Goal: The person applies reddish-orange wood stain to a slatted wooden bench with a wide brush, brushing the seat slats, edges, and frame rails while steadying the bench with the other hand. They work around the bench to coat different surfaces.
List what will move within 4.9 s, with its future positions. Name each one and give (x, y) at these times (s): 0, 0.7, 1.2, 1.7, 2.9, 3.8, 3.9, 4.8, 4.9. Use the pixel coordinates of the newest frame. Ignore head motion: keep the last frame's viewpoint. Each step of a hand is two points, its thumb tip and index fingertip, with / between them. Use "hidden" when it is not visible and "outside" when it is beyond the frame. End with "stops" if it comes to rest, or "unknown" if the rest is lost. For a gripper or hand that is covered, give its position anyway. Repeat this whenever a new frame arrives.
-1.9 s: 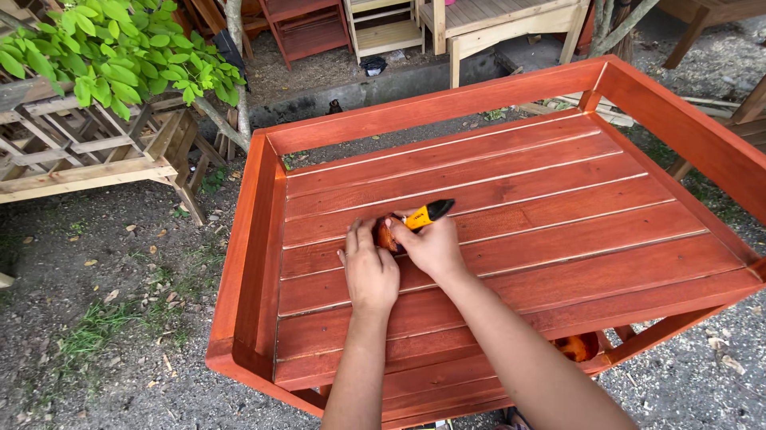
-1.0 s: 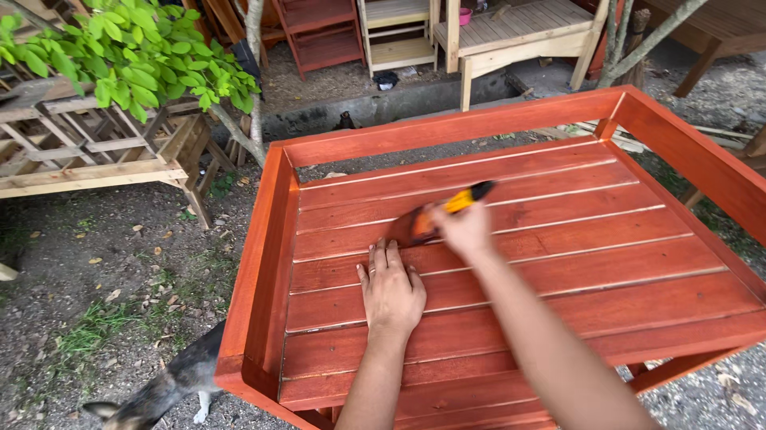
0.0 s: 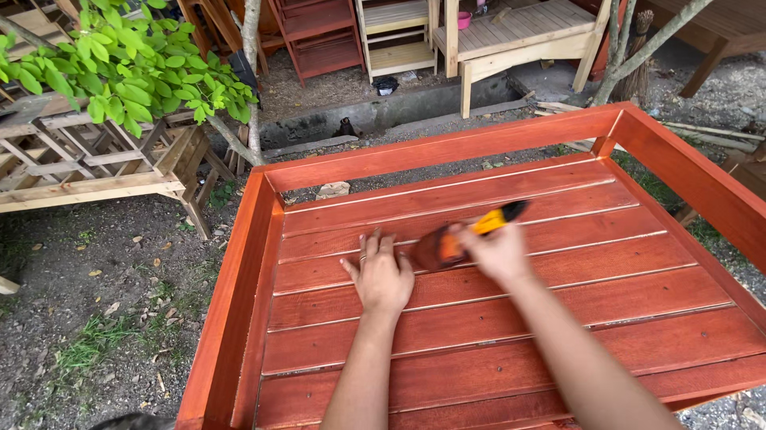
paintbrush with yellow and black handle: (467, 234) (465, 238) (504, 230) (453, 242) (467, 244) (515, 211) (526, 202) (499, 206) (501, 209)
left hand: (400, 259)/(390, 238) (396, 255)/(392, 235) (393, 258)/(392, 238) (393, 259)/(394, 236) (392, 249)/(391, 246) (392, 243)/(385, 247) (393, 252)/(380, 240) stops
right hand: (458, 231)/(464, 233) (457, 233)/(464, 238) (498, 224)/(501, 221) (440, 243)/(442, 237) (472, 225)/(476, 222) (513, 195)/(520, 201) (521, 191)/(526, 194) (518, 196)/(524, 192) (522, 193)/(527, 202)

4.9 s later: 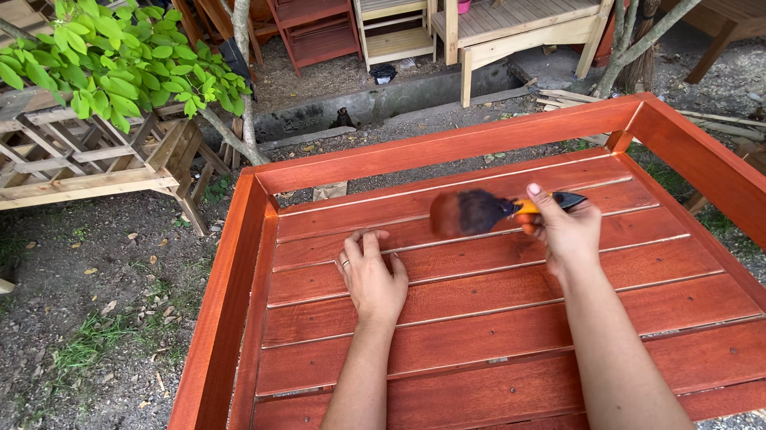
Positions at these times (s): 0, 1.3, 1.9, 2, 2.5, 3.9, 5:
paintbrush with yellow and black handle: (505, 209) (563, 223) (318, 246) (315, 249) (672, 228) (679, 347) outside
left hand: (390, 260)/(382, 236) (368, 263)/(371, 235) (305, 278)/(292, 253) (305, 280)/(295, 255) (453, 260)/(454, 236) (479, 335)/(463, 288) (105, 413)/(89, 366)
right hand: (527, 193)/(532, 202) (594, 202)/(622, 199) (322, 227)/(328, 221) (311, 239)/(318, 233) (700, 204)/(721, 219) (657, 390)/(671, 359) outside

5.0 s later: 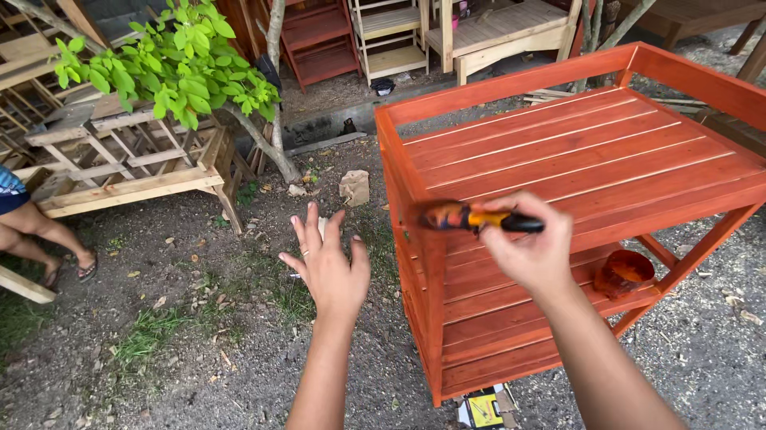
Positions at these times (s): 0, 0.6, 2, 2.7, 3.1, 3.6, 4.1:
paintbrush with yellow and black handle: (469, 219) (424, 150) (397, 190) (385, 201) (414, 209) (421, 258) (404, 208)
left hand: (355, 238)/(342, 210) (346, 211)/(341, 186) (396, 165)/(410, 140) (369, 152)/(379, 134) (379, 167)/(390, 145) (386, 155)/(401, 132) (387, 149)/(399, 136)
right hand: (486, 223)/(486, 210) (433, 140)/(436, 146) (393, 208)/(406, 193) (381, 216)/(386, 228) (406, 228)/(422, 241) (406, 289)/(414, 292) (396, 233)/(402, 240)

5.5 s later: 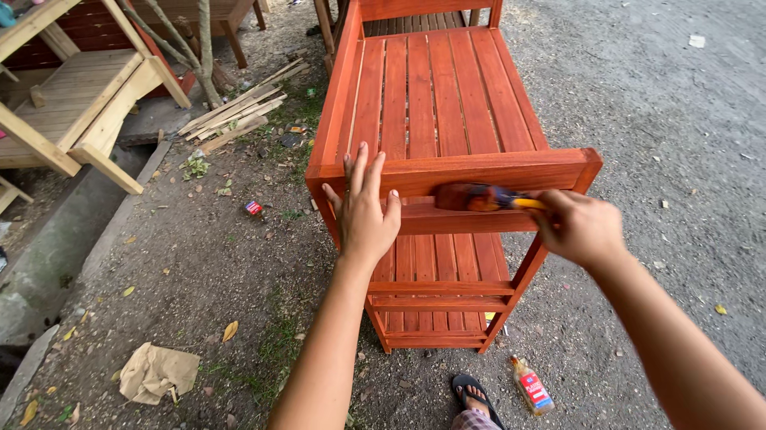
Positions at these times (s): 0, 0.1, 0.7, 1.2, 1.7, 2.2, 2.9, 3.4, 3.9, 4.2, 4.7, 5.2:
paintbrush with yellow and black handle: (498, 199) (540, 199) (469, 199) (623, 188) (552, 194) (556, 198) (444, 190) (632, 194) (493, 174) (400, 174) (409, 166) (495, 176)
left hand: (393, 193)/(380, 154) (395, 195)/(384, 160) (386, 200)/(385, 164) (391, 206)/(386, 165) (392, 204)/(386, 162) (375, 201)/(385, 167) (358, 198)/(378, 165) (365, 201)/(384, 167) (309, 208)/(292, 166) (338, 212)/(307, 183) (302, 224)/(285, 191) (361, 199)/(348, 159)
right hand: (531, 210)/(538, 199) (576, 210)/(583, 203) (498, 210)/(510, 203) (648, 207)/(659, 202) (581, 211)/(589, 201) (591, 217)/(602, 208) (477, 205)/(491, 198) (655, 217)/(665, 212) (522, 189)/(535, 182) (425, 190)/(441, 189) (426, 174)/(448, 183) (522, 194)/(532, 190)

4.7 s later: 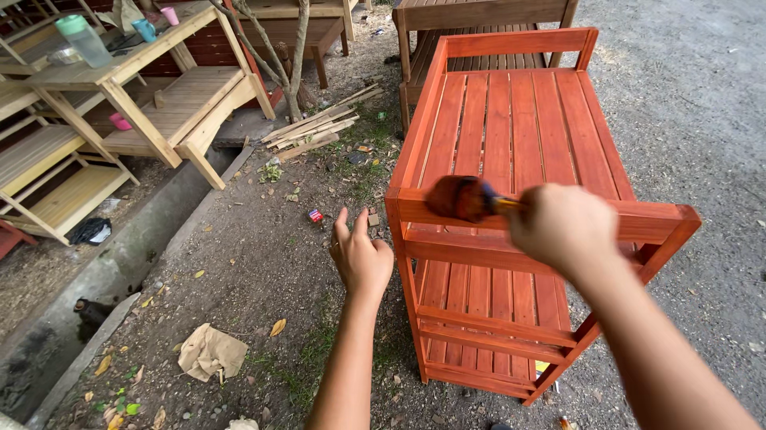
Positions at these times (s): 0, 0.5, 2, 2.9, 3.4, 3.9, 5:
paintbrush with yellow and black handle: (487, 202) (577, 222) (595, 268) (567, 257) (627, 271) (457, 253) (572, 280)
left hand: (373, 242)/(362, 210) (433, 227)/(426, 187) (491, 300)/(479, 264) (491, 291)/(477, 257) (462, 301)/(445, 267) (391, 307)/(374, 277) (490, 305)/(481, 269)
right hand: (505, 212)/(526, 224) (607, 246)/(619, 243) (615, 286)/(609, 284) (587, 273)/(579, 274) (643, 287)/(639, 298) (467, 281)/(471, 259) (592, 303)/(591, 308)

